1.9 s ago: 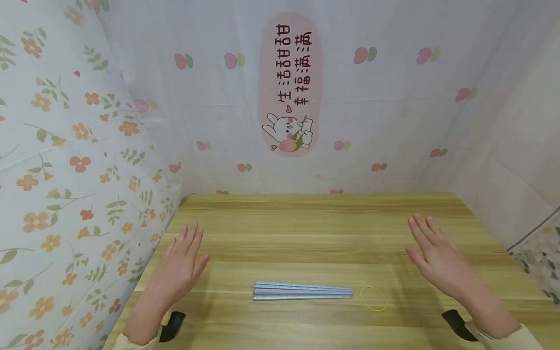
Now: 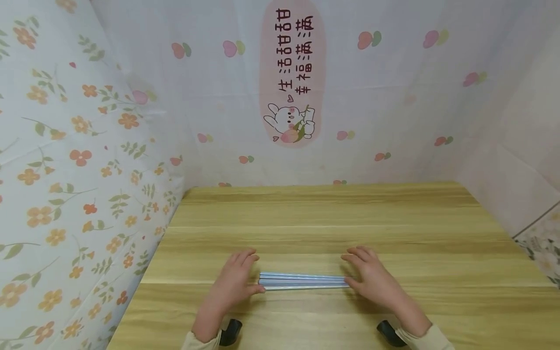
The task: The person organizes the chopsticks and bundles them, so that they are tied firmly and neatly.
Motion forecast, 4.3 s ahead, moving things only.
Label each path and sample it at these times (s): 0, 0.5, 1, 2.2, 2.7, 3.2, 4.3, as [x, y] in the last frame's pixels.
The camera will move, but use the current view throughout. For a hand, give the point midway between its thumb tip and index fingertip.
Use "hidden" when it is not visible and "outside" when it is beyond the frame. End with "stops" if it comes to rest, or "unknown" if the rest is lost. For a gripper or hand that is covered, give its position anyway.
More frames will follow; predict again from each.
left hand: [264, 275] [271, 279] [274, 281] [274, 287] stops
right hand: [346, 269] [335, 276] [335, 279] [335, 284] stops

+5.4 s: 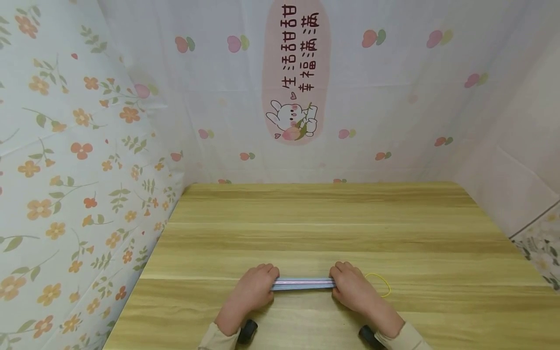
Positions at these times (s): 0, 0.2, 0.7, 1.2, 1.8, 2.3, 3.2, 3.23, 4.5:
left hand: [274, 287] [275, 285] [277, 283] [280, 284] [290, 289] [286, 287] [287, 287] [286, 286] [281, 282]
right hand: [338, 286] [339, 285] [341, 282] [340, 282] [343, 281] [341, 281] [342, 280] [343, 280] [342, 252]

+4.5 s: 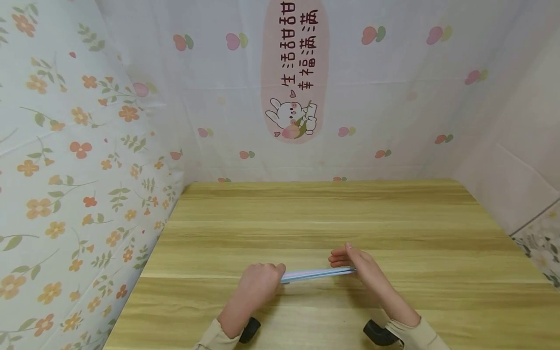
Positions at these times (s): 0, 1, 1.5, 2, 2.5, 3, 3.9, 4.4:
right hand: [342, 250] [334, 259] [346, 245] [343, 244] [341, 246] [339, 249] stops

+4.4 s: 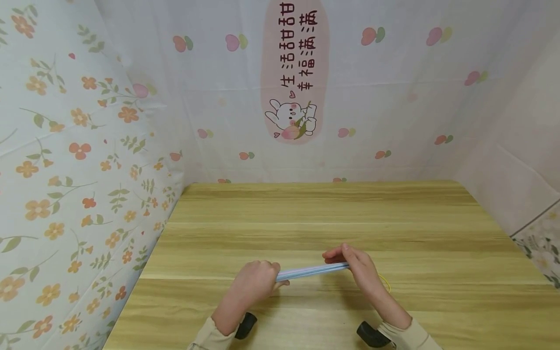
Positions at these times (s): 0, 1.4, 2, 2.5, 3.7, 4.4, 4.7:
yellow rubber band: [384, 284] [384, 284] [384, 284] [384, 284] [376, 284] [372, 281] [372, 280]
right hand: [338, 251] [341, 254] [359, 261] [371, 285] [384, 299] [385, 293] [384, 286]

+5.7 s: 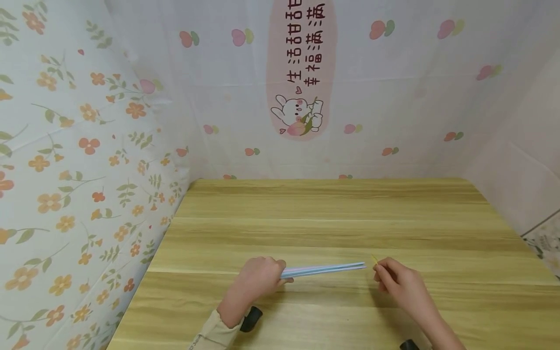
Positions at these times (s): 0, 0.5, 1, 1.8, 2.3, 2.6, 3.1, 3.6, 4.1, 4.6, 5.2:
yellow rubber band: [374, 266] [368, 265] [359, 266] [349, 266] [354, 271] [350, 277] [344, 278] [351, 275] [361, 269] [366, 267] [364, 266]
right hand: [379, 272] [371, 272] [362, 276] [352, 281] [359, 280] [350, 296] [338, 285] [354, 270] [365, 265] [372, 263] [365, 262]

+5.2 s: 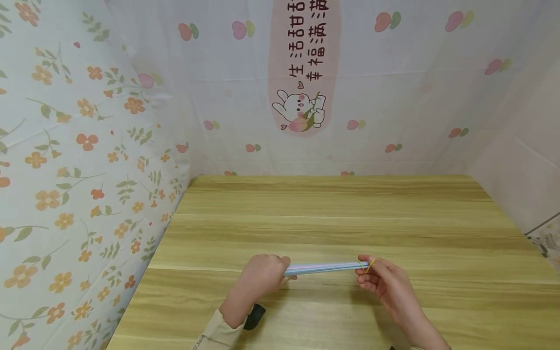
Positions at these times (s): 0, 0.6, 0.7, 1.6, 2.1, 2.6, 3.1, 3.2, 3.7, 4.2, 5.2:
bunch of pastel blue and pink chopsticks: [317, 268] [317, 269] [316, 269] [312, 262] [310, 260] [303, 257] [303, 252] [304, 251] [307, 250] [310, 256] [310, 261]
yellow rubber band: [367, 265] [363, 266] [362, 267] [352, 264] [353, 269] [345, 272] [350, 259] [354, 257] [356, 250] [357, 254] [351, 256]
left hand: [290, 278] [291, 279] [291, 278] [287, 273] [285, 273] [282, 272] [283, 269] [284, 268] [285, 264] [284, 267] [284, 269]
right hand: [368, 261] [365, 263] [363, 263] [364, 267] [358, 283] [344, 295] [355, 262] [361, 256] [363, 245] [362, 247] [352, 254]

